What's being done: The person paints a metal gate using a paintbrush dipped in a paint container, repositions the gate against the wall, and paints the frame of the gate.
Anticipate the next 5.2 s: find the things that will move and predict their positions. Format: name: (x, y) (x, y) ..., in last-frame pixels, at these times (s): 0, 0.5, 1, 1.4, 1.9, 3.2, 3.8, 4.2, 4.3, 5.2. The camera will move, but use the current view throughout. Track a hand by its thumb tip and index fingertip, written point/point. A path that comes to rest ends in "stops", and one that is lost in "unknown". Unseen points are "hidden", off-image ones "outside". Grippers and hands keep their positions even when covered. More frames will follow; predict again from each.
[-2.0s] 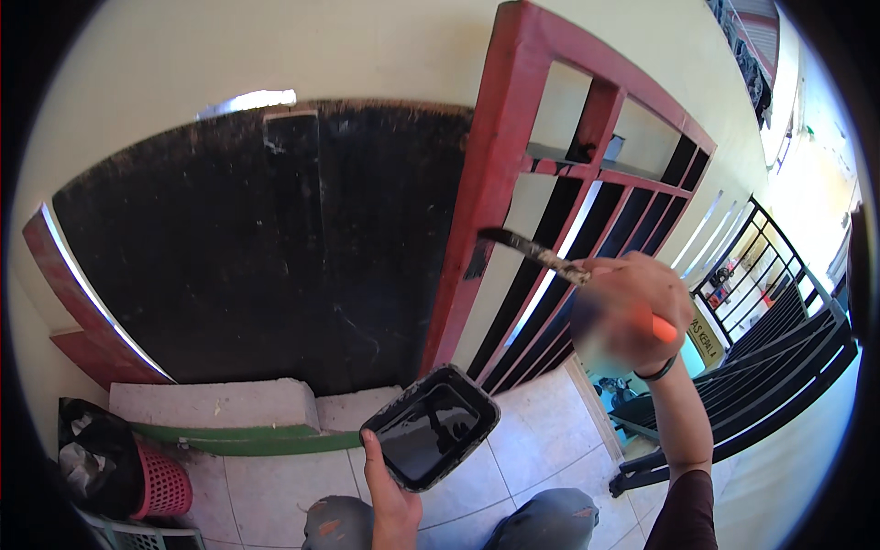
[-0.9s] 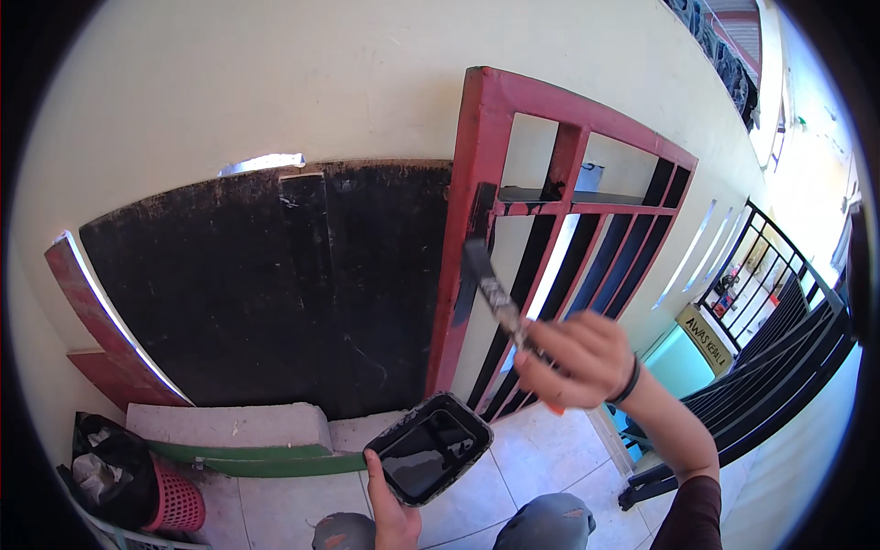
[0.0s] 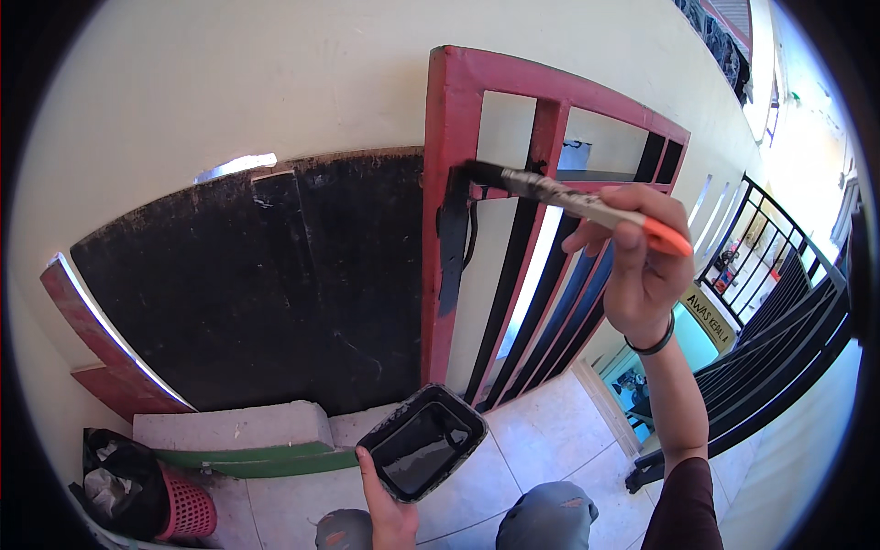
paintbrush with orange-tipped handle: (577, 203) (595, 226) (581, 258) (595, 232) (554, 284) (654, 239) (640, 223) (637, 219) (659, 220) (585, 261)
black rectangular paint container: (422, 443) (422, 445) (412, 446) (410, 450) (398, 463) (370, 465) (388, 457) (402, 449) (409, 446) (415, 443)
left hand: (357, 451)/(382, 431) (356, 453)/(383, 432) (351, 451)/(376, 434) (343, 456)/(372, 439) (330, 469)/(356, 453) (313, 480)/(327, 468) (326, 470)/(348, 452) (339, 458)/(363, 442) (348, 454)/(370, 439) (352, 450)/(380, 439)
right hand: (600, 237)/(599, 207) (648, 248)/(635, 224) (574, 288)/(595, 268) (629, 259)/(622, 238) (549, 312)/(575, 289) (677, 263)/(671, 246) (664, 244)/(655, 229) (669, 235)/(655, 221) (690, 238)/(678, 224) (589, 298)/(593, 278)

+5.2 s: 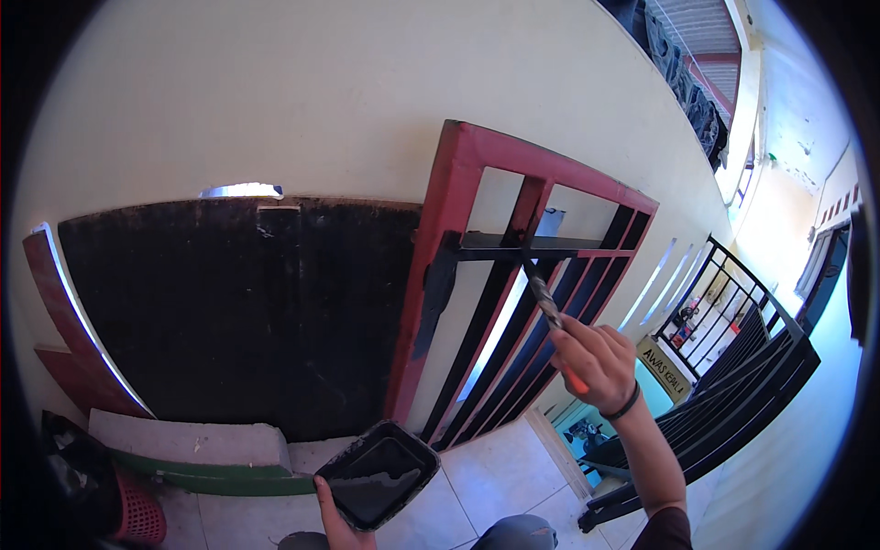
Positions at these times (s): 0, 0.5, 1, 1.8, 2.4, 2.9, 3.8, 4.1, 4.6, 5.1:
paintbrush with orange-tipped handle: (553, 320) (515, 289) (517, 307) (573, 153) (464, 371) (454, 409) (480, 347) (442, 421) (453, 409) (490, 312)
black rectangular paint container: (378, 474) (369, 478) (366, 479) (368, 477) (357, 480) stops
left hand: (318, 476)/(343, 468) (308, 482)/(331, 471) (305, 484)/(330, 469) (303, 485)/(329, 467) (292, 490)/(317, 469) (288, 491)/(316, 472) stops
right hand: (554, 352)/(559, 335) (526, 322)/(534, 295) (531, 335)/(535, 320) (600, 172)/(586, 152) (483, 390)/(472, 378) (465, 430)/(458, 427) (473, 383)/(482, 366) (454, 434)/(450, 431) (461, 425)/(466, 417) (491, 355)/(496, 340)

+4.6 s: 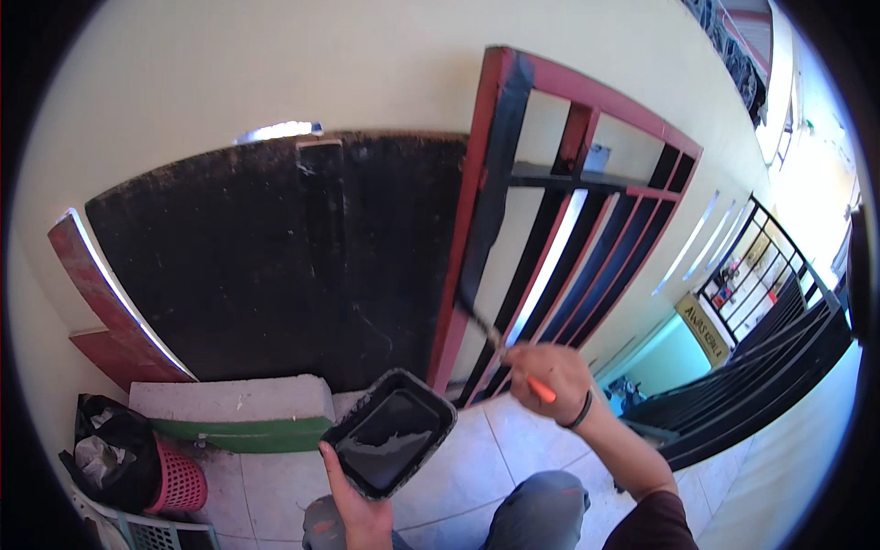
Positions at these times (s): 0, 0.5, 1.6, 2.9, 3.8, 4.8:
paintbrush with orange-tipped handle: (500, 346) (540, 236) (627, 80) (598, 118) (617, 43) (633, 13)
left hand: (317, 448)/(347, 424) (322, 443)/(351, 421) (330, 435)/(360, 418) stops
right hand: (508, 364)/(514, 354) (542, 283)/(548, 264) (662, 91)/(654, 72) (618, 152)/(624, 127) (676, 28)/(648, 29) (639, 63)/(631, 28)

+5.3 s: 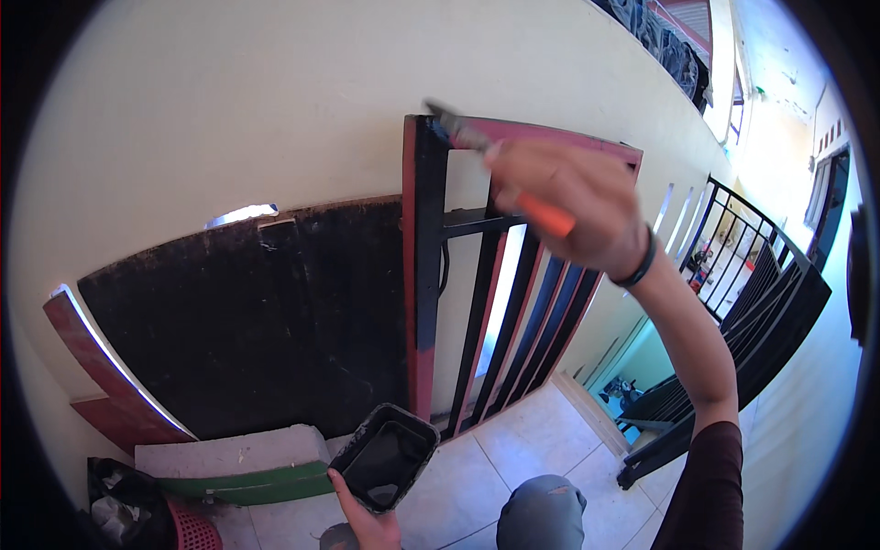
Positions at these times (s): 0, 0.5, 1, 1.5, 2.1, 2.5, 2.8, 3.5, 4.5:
paintbrush with orange-tipped handle: (492, 154) (542, 105) (487, 277) (504, 274) (468, 358) (501, 285) (503, 309) (463, 358) (448, 404)
black rectangular paint container: (385, 458) (386, 456) (380, 461) (381, 459) (383, 458) (384, 459) (385, 462) (386, 464) (365, 491)
right hand: (508, 199)/(495, 171) (551, 128)/(544, 99) (505, 299)/(490, 285) (507, 304)/(507, 279) (480, 383)/(475, 374) (497, 320)/(512, 288) (501, 347)/(512, 322) (474, 383)/(469, 374) (461, 423)/(453, 414)

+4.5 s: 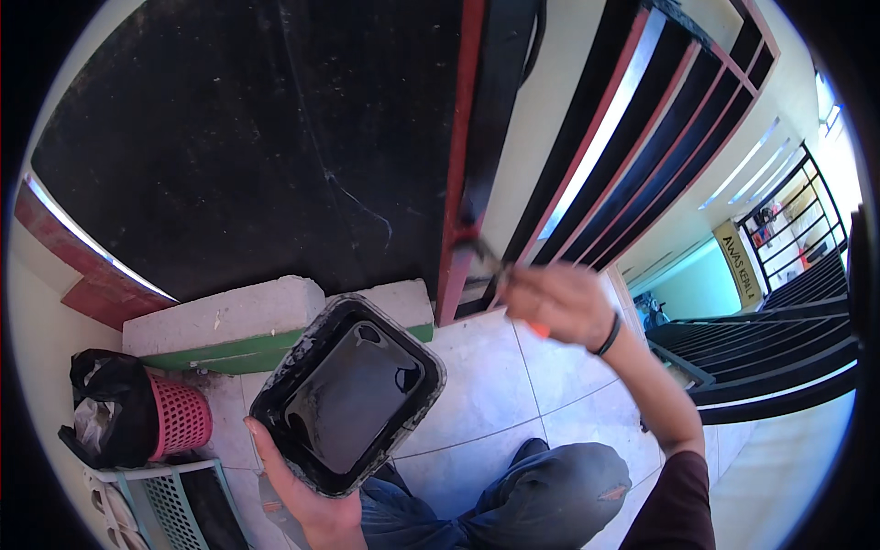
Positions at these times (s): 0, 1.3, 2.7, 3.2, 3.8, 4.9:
paintbrush with orange-tipped handle: (500, 274) (467, 322) (623, 291) (521, 297) (516, 313) (633, 253)
black rectangular paint container: (348, 393) (342, 398) (447, 352) (435, 340) (414, 351) (507, 321)
left hand: (248, 427)/(278, 388) (331, 454)/(241, 415) (357, 366)/(399, 332) (354, 356)/(390, 328) (322, 375)/(369, 334) (399, 318)/(450, 291)
right hand: (513, 308)/(507, 292) (479, 346)/(472, 333) (698, 255)/(646, 249) (561, 253)/(548, 256) (524, 289)/(525, 286) (693, 220)/(656, 232)

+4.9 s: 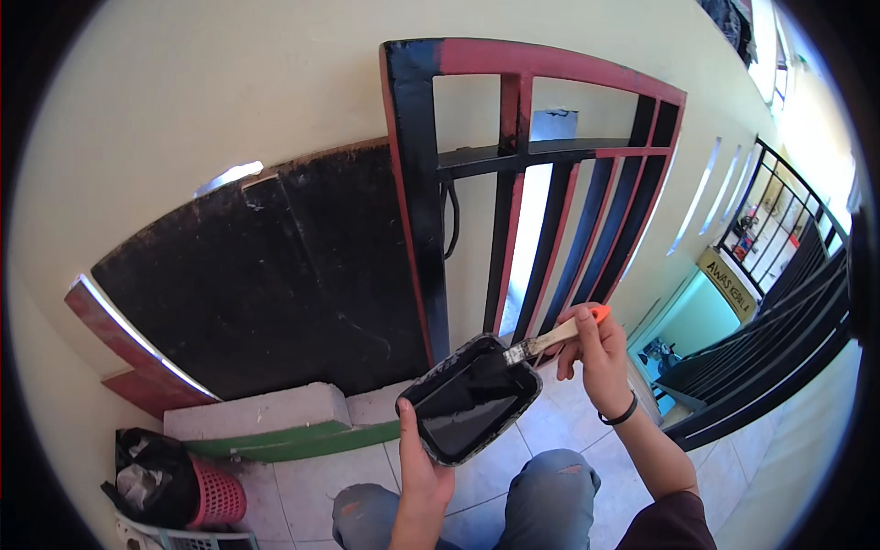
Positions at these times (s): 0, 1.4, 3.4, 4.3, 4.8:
paintbrush with orange-tipped handle: (545, 341) (496, 389) (477, 368) (478, 405) (492, 390)
black rectangular paint container: (469, 399) (426, 439) (287, 479) (283, 472) (285, 468)
left hand: (399, 404)/(431, 385) (368, 451)/(389, 432) (246, 498)/(230, 479) (242, 485)/(252, 468) (248, 480)/(253, 464)
right hand: (586, 307)/(563, 321) (540, 358)/(514, 371) (486, 399)/(481, 384) (486, 421)/(482, 409) (502, 410)/(501, 396)

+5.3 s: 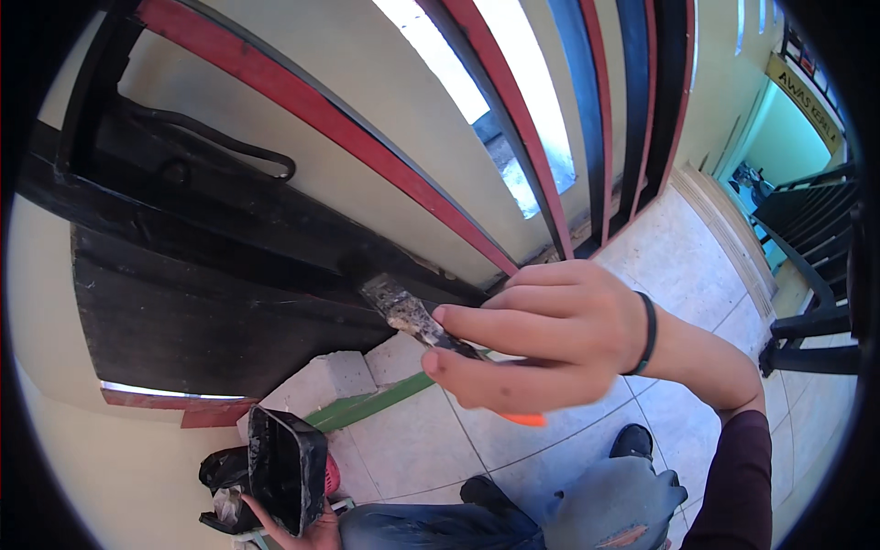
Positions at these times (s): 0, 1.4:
paintbrush with orange-tipped handle: (433, 331) (411, 361)
black rectangular paint container: (287, 469) (309, 442)
left hand: (239, 497)/(263, 469) (259, 482)/(276, 455)
right hand: (469, 377)/(449, 358) (441, 386)/(407, 376)

